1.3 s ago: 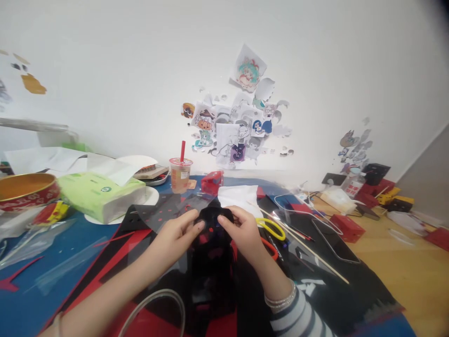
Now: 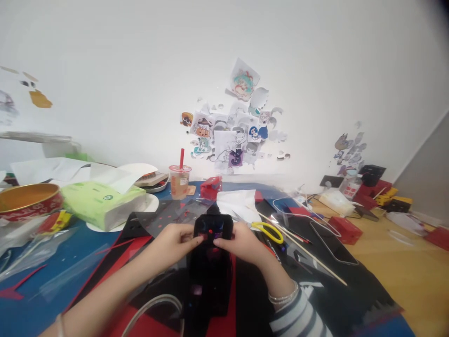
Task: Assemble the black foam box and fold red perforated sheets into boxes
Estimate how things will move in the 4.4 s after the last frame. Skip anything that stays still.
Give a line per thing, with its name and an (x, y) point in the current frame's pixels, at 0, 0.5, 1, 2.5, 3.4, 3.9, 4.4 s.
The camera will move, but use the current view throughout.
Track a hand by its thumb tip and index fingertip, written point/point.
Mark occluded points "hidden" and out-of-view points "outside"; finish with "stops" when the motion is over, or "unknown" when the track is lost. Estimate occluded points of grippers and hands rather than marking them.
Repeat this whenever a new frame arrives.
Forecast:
black foam lantern box with red string: (212, 262) (213, 253) (216, 244) (206, 227) (175, 232) (201, 250) (216, 263)
left hand: (204, 238)/(202, 246) (199, 233)/(210, 228) (195, 227)/(211, 214) (205, 232)/(191, 204) (175, 210)/(196, 210) (186, 217)/(207, 221) (187, 209)/(204, 209)
right hand: (216, 243)/(214, 243) (220, 229)/(213, 225) (232, 231)/(218, 224) (217, 227)/(219, 204) (211, 234)/(213, 237) (240, 196)/(239, 195) (208, 188)/(207, 190)

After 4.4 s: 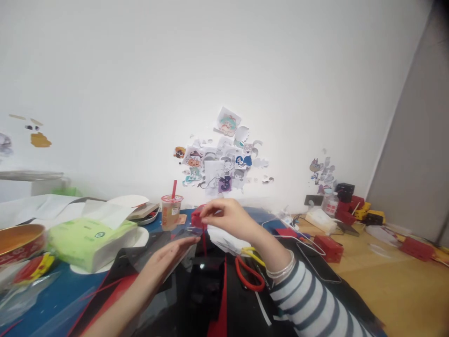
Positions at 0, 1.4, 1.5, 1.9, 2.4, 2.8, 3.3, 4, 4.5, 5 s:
long wooden stick: (293, 273) (293, 273) (267, 250) (288, 248) (264, 252) (233, 272) (225, 271) (227, 270) (232, 268) (234, 269)
left hand: (181, 240)/(195, 240) (184, 242)/(184, 249) (184, 241)/(185, 249) (186, 243)/(187, 250) (190, 251)/(191, 250) (189, 252)/(192, 258) (193, 256)/(195, 263) (190, 257)/(196, 268) (195, 265)/(200, 269) (196, 270)/(199, 275)
right hand: (200, 220)/(199, 222) (270, 254)/(273, 254) (276, 258)/(279, 256) (282, 244)/(280, 249) (266, 250)/(257, 245) (241, 274)/(229, 267) (238, 274)/(227, 266) (239, 273)/(226, 266) (242, 268)/(232, 270) (242, 269)/(234, 275)

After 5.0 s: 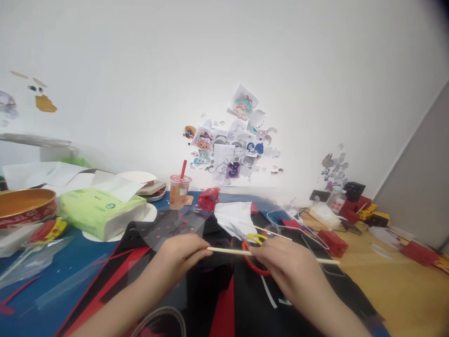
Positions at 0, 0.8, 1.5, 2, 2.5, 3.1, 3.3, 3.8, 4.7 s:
black foam lantern box with red string: (216, 268) (216, 266) (215, 267) (223, 258) (209, 235) (225, 262) (216, 255) (214, 259) (213, 261)
long wooden stick: (267, 256) (255, 252) (244, 251) (265, 191) (252, 186) (247, 195) (245, 219) (256, 233) (248, 237)
left hand: (210, 250)/(212, 254) (208, 243)/(208, 240) (211, 251)/(217, 238) (201, 229)/(203, 217) (200, 226)/(200, 218) (214, 248)/(220, 253) (210, 241)/(214, 251) (207, 239)/(214, 242) (199, 263)/(202, 235)
right hand: (260, 254)/(250, 259) (253, 250)/(243, 252) (244, 252)/(234, 253) (262, 191)/(254, 187) (251, 185)/(241, 183) (246, 194)/(238, 191) (239, 214)/(233, 213) (239, 229)/(226, 230) (226, 272)/(219, 252)

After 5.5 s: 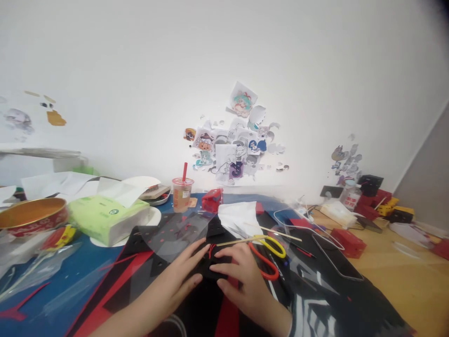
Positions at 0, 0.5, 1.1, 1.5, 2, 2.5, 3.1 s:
left hand: (198, 273)/(209, 247) (199, 266)/(206, 241) (208, 277)/(210, 248) (206, 275)/(211, 245) (213, 269)/(213, 250) (212, 275)/(212, 241) (209, 277)/(209, 240)
right hand: (219, 281)/(210, 269) (222, 280)/(208, 265) (223, 267)/(212, 263) (228, 271)/(212, 269) (222, 267)/(213, 265) (225, 266)/(216, 264) (225, 278)/(216, 271)

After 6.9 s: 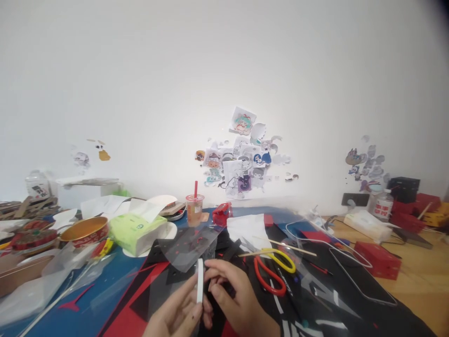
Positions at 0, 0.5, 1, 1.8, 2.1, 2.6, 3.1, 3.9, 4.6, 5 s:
black foam lantern box with red string: (223, 255) (223, 255) (223, 255) (228, 269) (228, 270) (229, 276) (229, 279) (229, 281) (219, 264) (219, 271)
white double-sided tape roll: (200, 281) (189, 279) (203, 284) (247, 236) (246, 235) (245, 234) (241, 234) (244, 234) (253, 231) (254, 241)
right hand: (212, 289)/(204, 266) (213, 275)/(205, 268) (235, 262)/(227, 251) (231, 251)/(230, 248) (232, 250)/(231, 253) (232, 247)/(229, 251) (231, 243)/(225, 247) (233, 248)/(230, 249) (244, 240)/(236, 235) (244, 247)/(260, 215)

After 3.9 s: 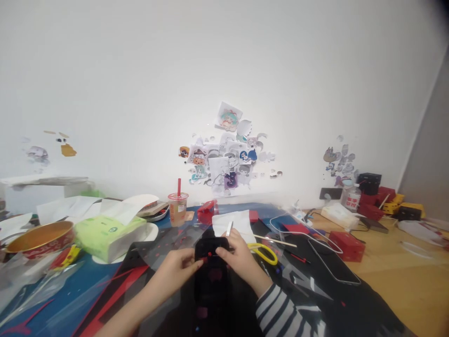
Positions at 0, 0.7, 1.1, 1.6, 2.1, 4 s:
black foam lantern box with red string: (211, 281) (202, 264) (200, 272) (198, 251) stops
white double-sided tape roll: (229, 231) (237, 228) (237, 238) (187, 280) (173, 278) (151, 268)
left hand: (206, 260)/(203, 266) (192, 247)/(195, 238) (189, 252)/(186, 233) (175, 263)/(177, 240) (166, 253)/(175, 240) unknown
right hand: (215, 247)/(213, 248) (228, 237)/(220, 234) (226, 246)/(243, 212) (179, 322)/(177, 260) (168, 314)/(178, 288) (159, 276)/(160, 277)

